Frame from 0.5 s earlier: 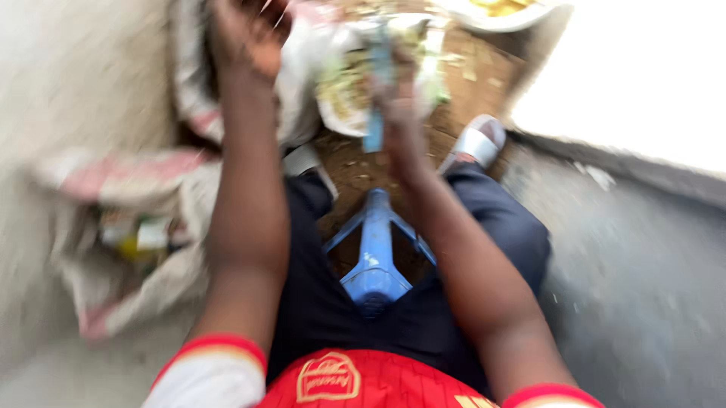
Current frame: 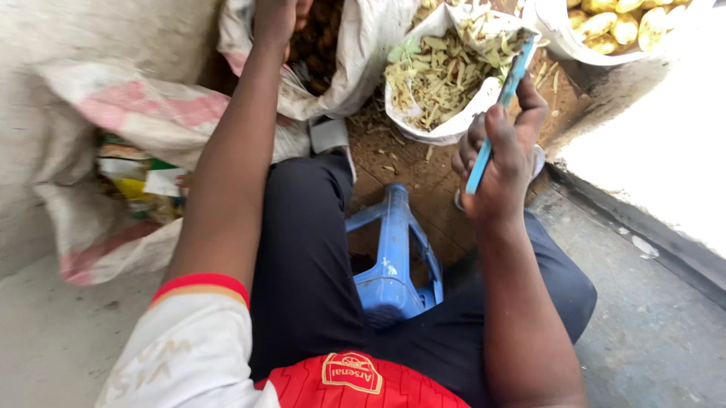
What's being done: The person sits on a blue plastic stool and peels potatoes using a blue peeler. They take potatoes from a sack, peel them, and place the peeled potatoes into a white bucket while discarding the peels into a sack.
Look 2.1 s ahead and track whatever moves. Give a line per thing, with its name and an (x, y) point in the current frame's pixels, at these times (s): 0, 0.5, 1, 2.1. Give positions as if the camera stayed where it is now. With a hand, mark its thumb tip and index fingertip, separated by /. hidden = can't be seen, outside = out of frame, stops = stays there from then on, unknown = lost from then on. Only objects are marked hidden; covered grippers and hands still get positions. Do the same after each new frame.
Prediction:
blue peeler: (501, 111) (500, 122) (496, 125) (544, 90)
right hand: (496, 114)/(513, 85) (497, 131)/(511, 105) (489, 131)/(505, 110) (507, 117)/(551, 86)

